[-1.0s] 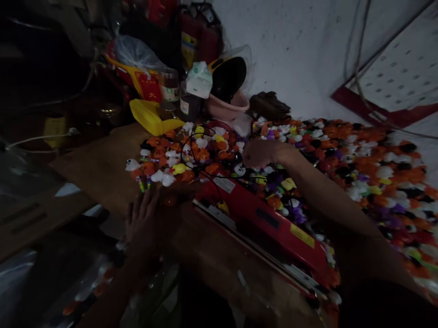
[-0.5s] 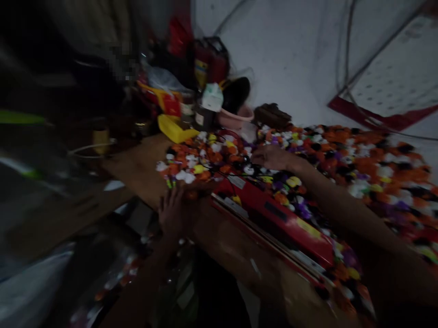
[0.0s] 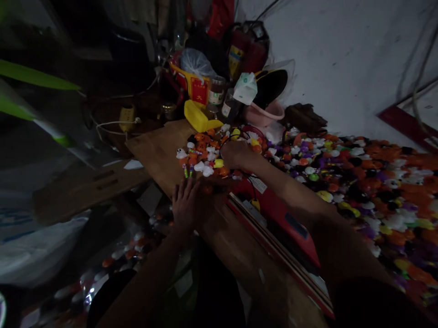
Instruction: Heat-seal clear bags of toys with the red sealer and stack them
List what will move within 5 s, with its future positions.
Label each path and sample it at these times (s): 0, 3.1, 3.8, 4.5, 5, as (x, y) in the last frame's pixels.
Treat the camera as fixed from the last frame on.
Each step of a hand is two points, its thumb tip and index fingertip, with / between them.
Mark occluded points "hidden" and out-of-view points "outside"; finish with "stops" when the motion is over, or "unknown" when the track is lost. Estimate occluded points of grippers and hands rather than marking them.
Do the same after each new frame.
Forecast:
black power cord with plug: (229, 146) (225, 99) (157, 108) (161, 112) (157, 111)
left hand: (198, 197)/(198, 181) (105, 182)/(110, 176) (95, 180)/(91, 174) stops
right hand: (225, 161)/(223, 160) (222, 64)/(214, 62) (134, 99)/(133, 101) (136, 99)/(143, 103) (131, 106)/(137, 108)

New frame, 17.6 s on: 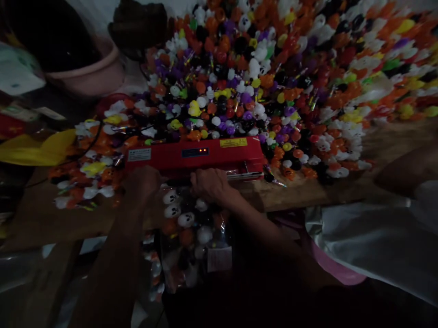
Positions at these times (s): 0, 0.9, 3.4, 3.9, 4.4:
red heat sealer: (195, 159) (198, 158) (205, 158) (199, 158) (199, 158)
clear bag of toys: (196, 235) (194, 235) (194, 233) (193, 236) (208, 235)
right hand: (191, 184)/(197, 182) (192, 183)/(196, 181) (196, 177)/(198, 184) (199, 166)/(201, 170) (209, 170)/(206, 164)

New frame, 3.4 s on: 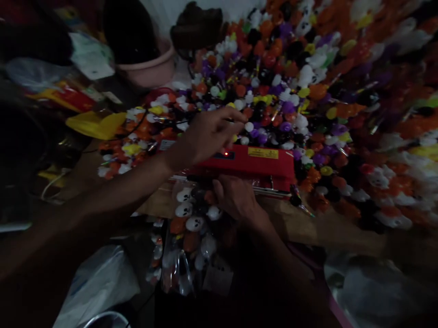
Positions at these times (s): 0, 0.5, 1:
clear bag of toys: (200, 239) (199, 242) (213, 244)
left hand: (235, 131)/(238, 132) (169, 184)/(185, 185) (194, 181)/(201, 189)
right hand: (215, 181)/(216, 188) (222, 172)/(223, 176) (230, 177)/(228, 170)

